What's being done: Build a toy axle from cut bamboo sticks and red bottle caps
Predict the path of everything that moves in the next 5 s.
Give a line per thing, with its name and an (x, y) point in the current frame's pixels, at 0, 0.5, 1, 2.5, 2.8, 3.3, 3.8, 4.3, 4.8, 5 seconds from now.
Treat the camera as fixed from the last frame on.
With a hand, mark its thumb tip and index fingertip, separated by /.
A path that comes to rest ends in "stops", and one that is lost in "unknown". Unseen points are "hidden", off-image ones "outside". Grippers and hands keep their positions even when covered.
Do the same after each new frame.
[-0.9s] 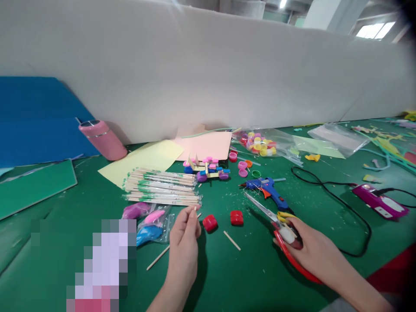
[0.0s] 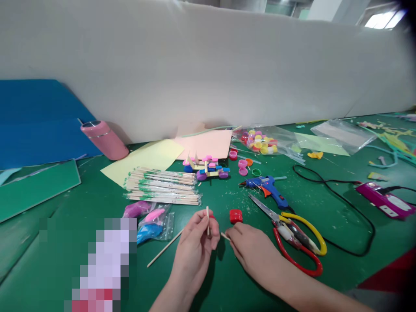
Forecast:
short bamboo stick piece: (208, 220) (204, 223) (214, 230) (217, 224) stops
short bamboo stick piece: (226, 237) (224, 238) (214, 229) (219, 219) (219, 219) (222, 218) (221, 221) (220, 224) stops
left hand: (210, 214)/(212, 216) (203, 216)/(205, 219) (216, 224)/(219, 231) (223, 230)/(224, 231) (222, 229)/(222, 232) (225, 231)/(225, 235) (225, 234)/(229, 231) (223, 229)/(231, 237) (218, 225)/(227, 235) (217, 224)/(224, 238)
right hand: (234, 239)/(228, 241) (234, 242)/(230, 244) (216, 227)/(219, 228) (216, 226)/(220, 225) (217, 226)/(218, 226) (218, 224)/(218, 227) (218, 227)/(217, 229) (257, 219)/(254, 214) (292, 238)/(291, 219) (290, 240)/(286, 219)

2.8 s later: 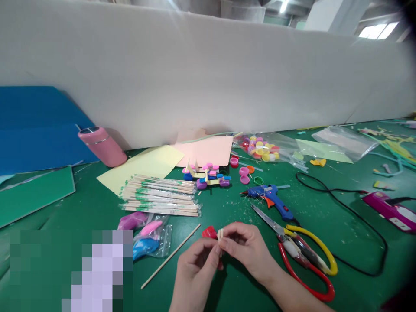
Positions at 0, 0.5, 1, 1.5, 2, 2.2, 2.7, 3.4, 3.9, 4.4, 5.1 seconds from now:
scissors with red and yellow handles: (284, 235) (284, 235) (284, 235) (284, 235) (284, 236) (284, 239) (269, 260) (266, 260) (266, 263) (267, 257) (269, 267)
short bamboo stick piece: (219, 239) (221, 241) (221, 241) (220, 244) (219, 240) (220, 239) (221, 246) (222, 247) stops
short bamboo stick piece: (222, 240) (225, 239) (224, 242) (224, 246) (222, 243) (223, 247) (227, 263) (229, 266) stops
left hand: (225, 247)/(225, 250) (228, 250)/(228, 254) (228, 253)/(232, 249) (226, 248)/(234, 256) (221, 243)/(230, 254) (219, 241)/(227, 257) (222, 247)/(224, 273) (225, 249)/(231, 264) stops
right hand: (219, 245)/(220, 244) (220, 241)/(221, 245) (220, 245)/(219, 247) (262, 235)/(259, 229) (300, 255)/(298, 233) (298, 258)/(293, 234) (282, 293)/(269, 242) (279, 295)/(266, 244) (271, 286)/(265, 255) (264, 280)/(272, 268) (274, 302)/(273, 271)

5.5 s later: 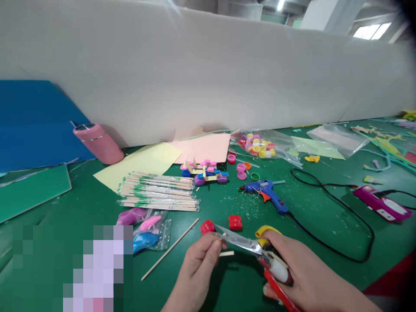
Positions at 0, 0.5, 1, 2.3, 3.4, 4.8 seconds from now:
scissors with red and yellow handles: (263, 254) (264, 255) (264, 256) (269, 260) (241, 216) (269, 226)
short bamboo stick piece: (220, 239) (221, 240) (221, 240) (223, 246) (230, 252) (215, 234)
short bamboo stick piece: (226, 254) (227, 254) (227, 255) (227, 264) (232, 273) (215, 246)
left hand: (221, 242)/(227, 255) (221, 241)/(227, 256) (221, 242)/(227, 255) (223, 246)/(226, 265) (229, 252)/(231, 274) (217, 232)/(227, 245)
right hand: (269, 288)/(268, 260) (268, 287)/(268, 260) (263, 281)/(271, 264) (269, 290)/(274, 269) (227, 242)/(235, 235) (215, 228)/(216, 230)

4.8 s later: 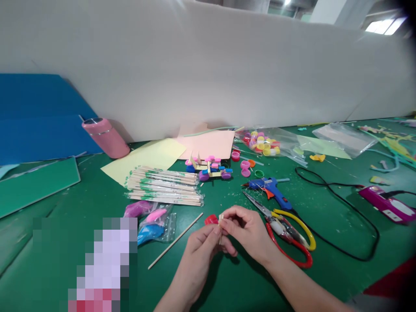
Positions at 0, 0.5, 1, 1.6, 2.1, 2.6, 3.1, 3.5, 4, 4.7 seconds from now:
short bamboo stick piece: (220, 227) (221, 230) (220, 231) (220, 235) (221, 232) (221, 232) (221, 232) (221, 233) (220, 235) (250, 233)
short bamboo stick piece: (220, 238) (222, 235) (222, 235) (222, 237) (224, 235) (224, 235) (224, 234) (223, 236) (222, 237) (252, 234)
left hand: (222, 226)/(232, 238) (222, 227)/(234, 248) (223, 225)/(233, 247) (224, 228)/(234, 247) (225, 229)/(239, 251) (225, 229)/(237, 251) (225, 229)/(237, 253) (224, 229)/(235, 255) (224, 228)/(232, 248) (205, 222)/(208, 222)
right hand: (220, 221)/(221, 224) (221, 222)/(222, 224) (219, 221)/(220, 225) (218, 221)/(220, 226) (220, 225)/(221, 227) (221, 225)/(222, 228) (221, 225)/(223, 227) (219, 224)/(222, 228) (218, 223)/(220, 227) (253, 220)/(255, 226)

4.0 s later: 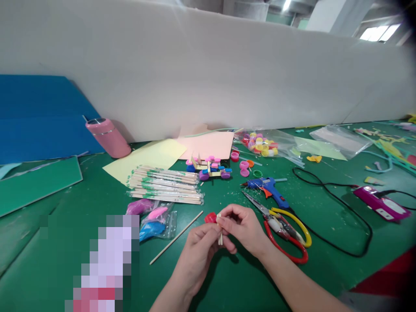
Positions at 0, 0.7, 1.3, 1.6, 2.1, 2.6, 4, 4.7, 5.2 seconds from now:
short bamboo stick piece: (220, 231) (248, 229) (245, 231) (234, 223) (223, 222) (223, 221) (223, 222) (226, 222) (228, 217)
short bamboo stick piece: (222, 232) (251, 229) (248, 231) (238, 223) (226, 221) (225, 219) (226, 220) (228, 221) (231, 217)
long bamboo stick: (176, 237) (177, 235) (187, 229) (215, 245) (214, 249) (216, 244) (217, 250) (218, 258) (220, 253)
left hand: (223, 224)/(231, 242) (205, 218)/(208, 219) (199, 220)/(198, 228) (223, 216)/(227, 222) (224, 224)/(228, 237) (225, 224)/(229, 235) (224, 224)/(228, 243) (224, 224)/(231, 235) (227, 228)/(234, 233)
right hand: (217, 219)/(219, 223) (251, 216)/(253, 222) (245, 219)/(248, 226) (233, 209)/(237, 218) (222, 213)/(226, 221) (220, 215)/(225, 223) (219, 214)/(221, 223) (223, 209)/(228, 219) (227, 205)/(232, 215)

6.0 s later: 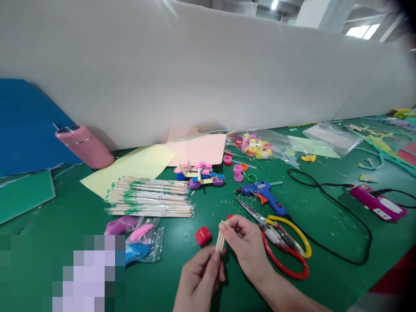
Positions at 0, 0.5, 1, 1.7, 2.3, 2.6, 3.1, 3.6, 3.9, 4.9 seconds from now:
scissors with red and yellow handles: (267, 227) (267, 227) (267, 227) (267, 227) (267, 227) (267, 227) (267, 228) (267, 240) (266, 246) (266, 253)
short bamboo stick piece: (220, 239) (221, 239) (220, 240) (219, 239) (217, 263) (215, 277) stops
short bamboo stick piece: (222, 240) (223, 240) (223, 241) (222, 240) (213, 257) (221, 254) stops
long bamboo stick: (214, 264) (214, 264) (213, 274) (213, 272) (188, 251) (190, 254) (195, 254) (200, 254) (202, 261) (204, 265)
left hand: (223, 253)/(228, 256) (223, 253)/(228, 256) (222, 252)/(228, 251) (222, 252)/(229, 253) (192, 238)/(199, 234) (196, 240)/(203, 237) (206, 249)/(214, 249) (206, 248)/(213, 254) (209, 254)/(218, 264) (212, 260)/(213, 281)
right hand: (219, 225)/(224, 236) (218, 224)/(224, 235) (219, 222)/(224, 234) (219, 222)/(223, 232) (211, 259)/(214, 264) (247, 246)/(244, 240) (287, 248)/(279, 228) (273, 269)/(264, 227) (282, 279)/(261, 231) (278, 293)/(261, 238)

